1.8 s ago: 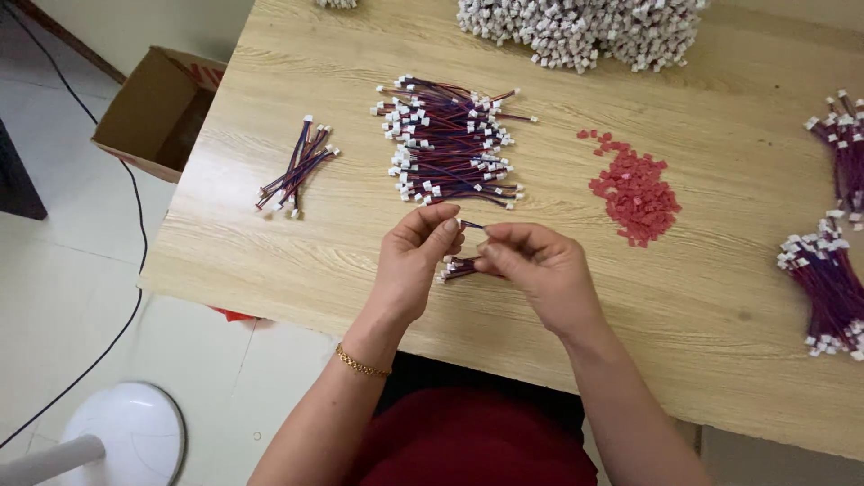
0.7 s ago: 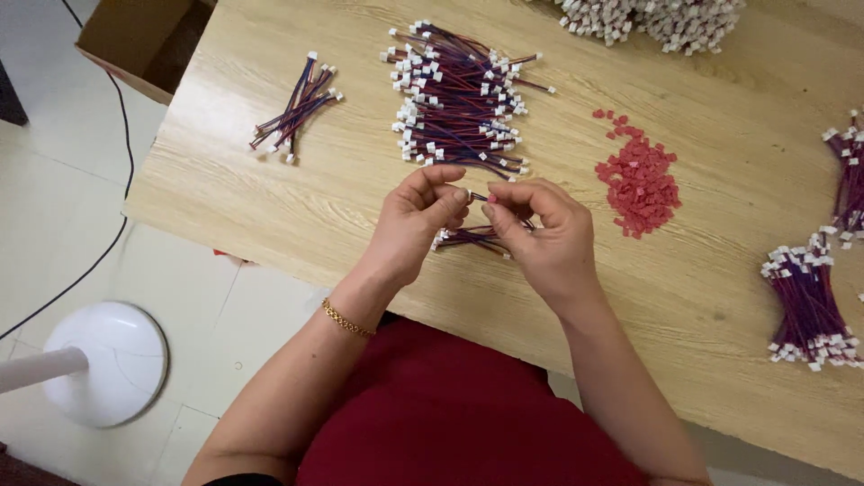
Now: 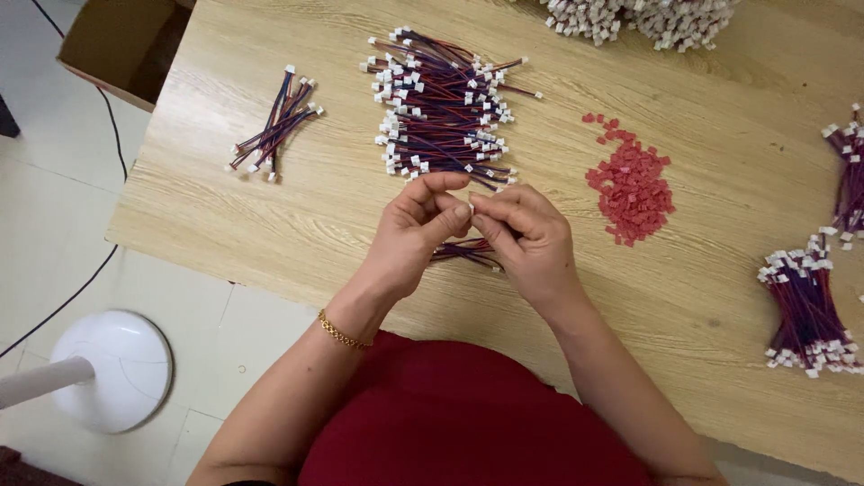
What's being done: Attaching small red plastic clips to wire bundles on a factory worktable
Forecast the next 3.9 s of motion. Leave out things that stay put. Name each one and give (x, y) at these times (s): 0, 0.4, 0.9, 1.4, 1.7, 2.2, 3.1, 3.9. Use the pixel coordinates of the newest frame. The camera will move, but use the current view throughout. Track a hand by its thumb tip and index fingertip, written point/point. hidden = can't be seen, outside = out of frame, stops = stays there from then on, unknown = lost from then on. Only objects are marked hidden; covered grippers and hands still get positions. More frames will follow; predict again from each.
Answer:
red and blue wire with white connectors: (494, 221) (482, 250) (451, 240) hidden hidden hidden hidden hidden
red and blue wire with white connectors: hidden (453, 174) (453, 174) (475, 176) (484, 178) (489, 207) (470, 218) (477, 232)
small red plastic clip: hidden hidden hidden (625, 240) (613, 229) (567, 228) (469, 221) (451, 225)
left hand: (468, 209)/(463, 181) (461, 241)/(458, 202) (404, 192)/(405, 181) (432, 174)/(434, 167) (436, 174)/(434, 168) (438, 213)/(443, 201) (445, 218)/(440, 195) (442, 221)/(434, 197)
right hand: (475, 215)/(471, 197) (457, 248)/(454, 233) (451, 233)/(442, 224) (626, 248)/(634, 238) (608, 234)/(614, 229) (570, 230)/(577, 229) (469, 223)/(470, 207) (450, 228)/(450, 212)

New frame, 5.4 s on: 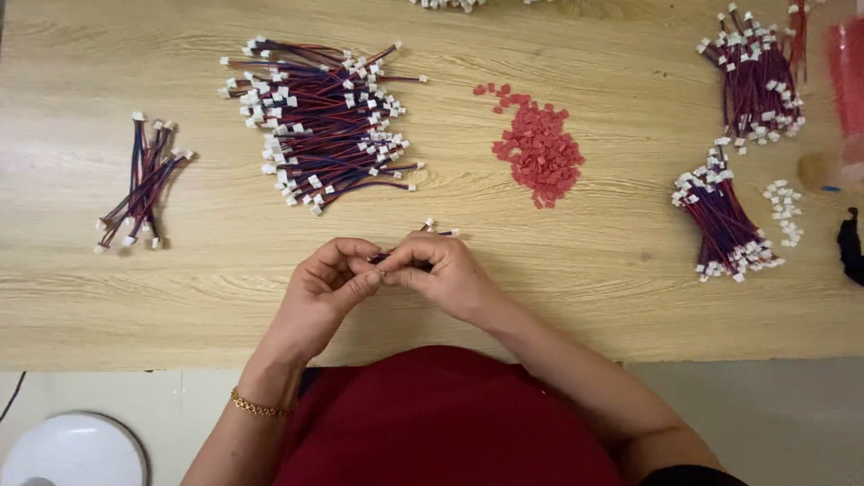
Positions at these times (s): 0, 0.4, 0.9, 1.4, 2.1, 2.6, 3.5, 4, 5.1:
red and blue wire with white connectors: (367, 185) (367, 185) (367, 185) (367, 185) (379, 197) (380, 219) (394, 233) (402, 257) hidden
small red plastic clip: hidden hidden (538, 193) (468, 207) (412, 226) (371, 230) (352, 241) hidden hidden
left hand: (381, 278)/(377, 250) (356, 255)/(357, 248) (318, 215)/(304, 199) (312, 207)/(307, 201) (323, 211)/(323, 211) (314, 217)/(314, 208) (353, 232)/(339, 203) (369, 268)/(362, 233) (330, 226)/(322, 215)
right hand: (381, 279)/(380, 269) (532, 216)/(544, 204) (540, 197)/(545, 203) (476, 208)/(468, 199) (409, 242)/(410, 220) (375, 238)/(368, 223) (358, 241)/(348, 225) (375, 276)/(369, 265) (529, 193)/(536, 190)

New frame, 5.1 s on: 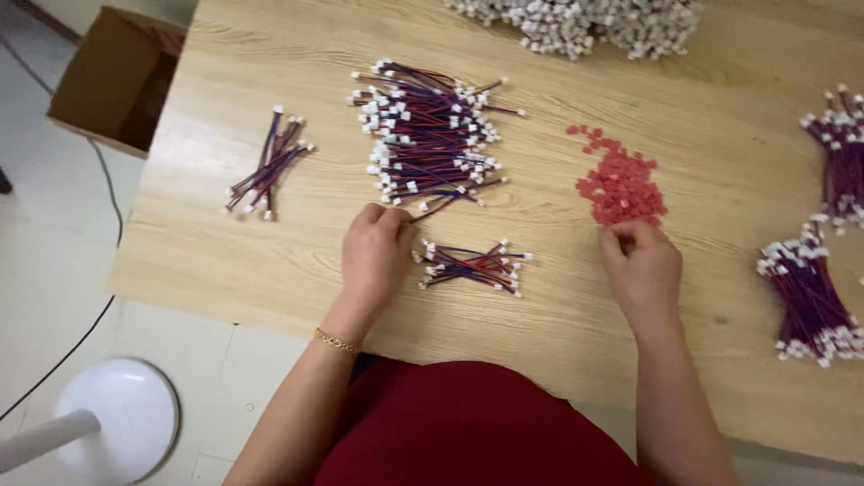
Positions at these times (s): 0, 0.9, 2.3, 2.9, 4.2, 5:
red and blue wire with white connectors: (443, 203) (458, 235) (468, 259) (471, 279) hidden hidden
red and blue wire with white connectors: hidden hidden (451, 199) (451, 199) (438, 215) (437, 225)
small red plastic clip: (606, 227) (445, 233) hidden hidden hidden hidden
small red plastic clip: hidden hidden hidden hidden (554, 240) (427, 239)
left hand: (412, 230)/(407, 220) (426, 218)/(430, 226) (445, 259)/(445, 243) (422, 224)/(414, 209) (409, 239)/(404, 231) (408, 233)/(412, 219)
right hand: (606, 234)/(613, 233) (445, 241)/(444, 232) (444, 272)/(449, 258) (492, 252)/(485, 250) (553, 245)/(558, 243) (428, 245)/(428, 232)

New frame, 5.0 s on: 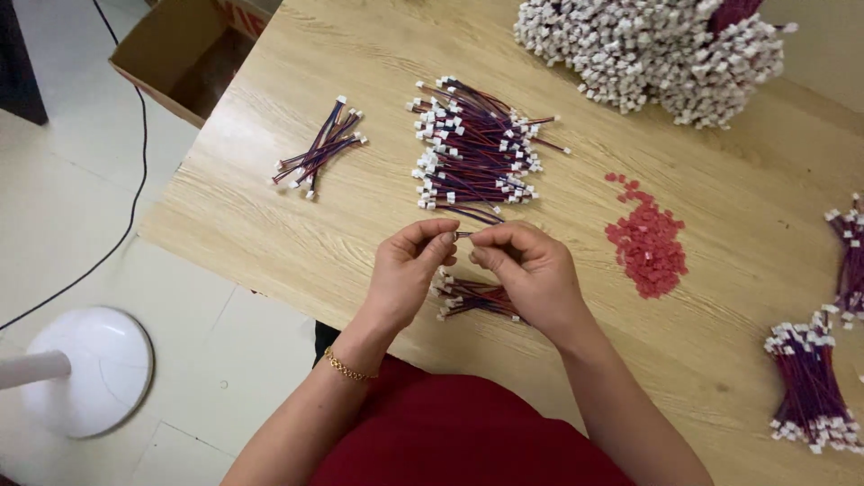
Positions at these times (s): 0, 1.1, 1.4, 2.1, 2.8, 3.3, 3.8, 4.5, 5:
red and blue wire with white connectors: (478, 235) (474, 247) (480, 266) (499, 290) (464, 266) (464, 266) (464, 266) hidden hidden
red and blue wire with white connectors: hidden hidden hidden (473, 214) (473, 214) (466, 216) (466, 219) (480, 266) (488, 275)
small red plastic clip: (474, 244) (447, 234) (451, 256) hidden hidden hidden hidden hidden hidden
small red plastic clip: (563, 304) (563, 304) (563, 304) (564, 303) (564, 303) (580, 289) (530, 261) (463, 258) (467, 263)
left hand: (450, 237)/(455, 225) (443, 236)/(439, 214) (444, 252)/(439, 227) (467, 297)/(465, 264) (435, 258)/(440, 249) (432, 214)/(431, 199) (427, 211)/(425, 212) (454, 259)/(451, 248) (456, 261)/(448, 245)
right hand: (473, 251)/(476, 238) (445, 240)/(442, 224) (453, 260)/(450, 239) (466, 312)/(464, 295) (575, 314)/(575, 295) (585, 292)/(582, 290) (527, 277)/(536, 253) (466, 267)/(464, 254) (465, 273)/(468, 258)

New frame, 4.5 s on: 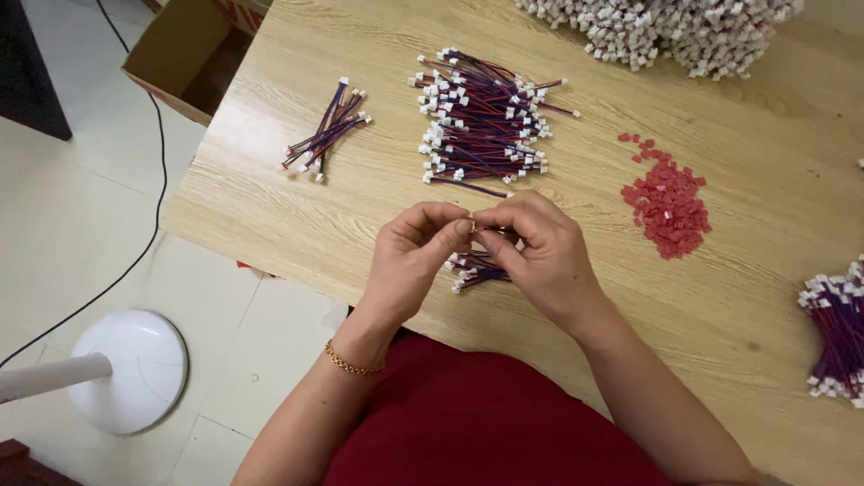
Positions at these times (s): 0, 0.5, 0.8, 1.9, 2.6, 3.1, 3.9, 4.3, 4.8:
red and blue wire with white connectors: (470, 186) (470, 186) (470, 186) (470, 186) (469, 183) (496, 223) (491, 208) (501, 212) (506, 229)
small red plastic clip: hidden hidden hidden hidden (603, 228) (606, 211) (483, 214) stops
left hand: (467, 226)/(464, 216) (470, 227)/(460, 212) (470, 225)/(463, 212) (434, 192)/(424, 172) (428, 197)/(433, 191) (452, 212)/(452, 198) (461, 205)/(464, 195) (466, 211)/(458, 189) (471, 217)/(465, 192)
right hand: (480, 229)/(477, 216) (479, 236)/(480, 219) (483, 234)/(481, 213) (513, 253)/(502, 241) (605, 233)/(612, 226) (598, 212)/(604, 211) (482, 215)/(483, 204) (477, 214)/(482, 205) (478, 224)/(473, 210)

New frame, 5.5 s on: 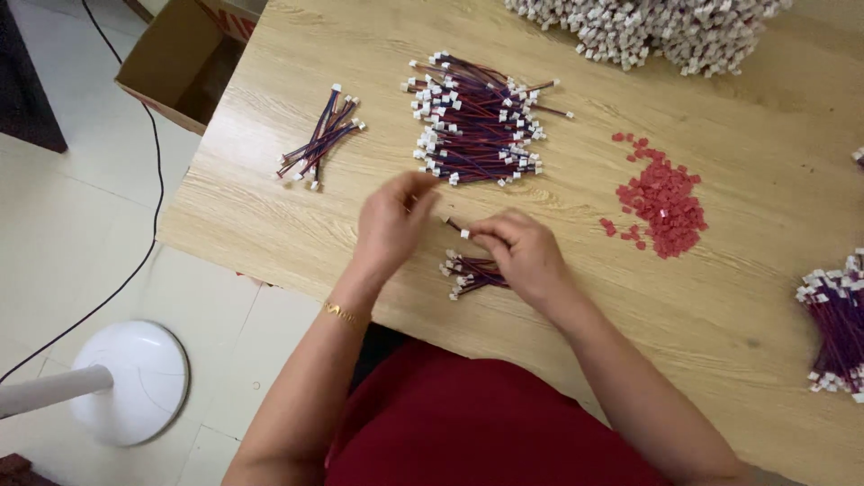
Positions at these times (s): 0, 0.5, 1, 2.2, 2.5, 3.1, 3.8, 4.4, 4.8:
red and blue wire with white connectors: hidden hidden (464, 155) (489, 178) (470, 186) (490, 222) (493, 253) (498, 253) hidden
small red plastic clip: hidden (607, 221) (613, 206) (581, 195) (538, 201) (471, 214) hidden hidden hidden
left hand: (438, 196)/(436, 182) (435, 171)/(434, 162) (425, 155)/(427, 146) (445, 194)/(447, 181) (430, 185)/(435, 178) (457, 216)/(444, 187) (465, 251)/(460, 213) (450, 234)/(453, 226) (449, 198)/(448, 181)
right hand: (477, 240)/(470, 231) (611, 228)/(615, 216) (603, 212)/(607, 211) (587, 199)/(582, 184) (533, 212)/(540, 191) (472, 220)/(467, 205) (474, 250)/(464, 239) (591, 240)/(600, 227) (604, 229)/(614, 226)

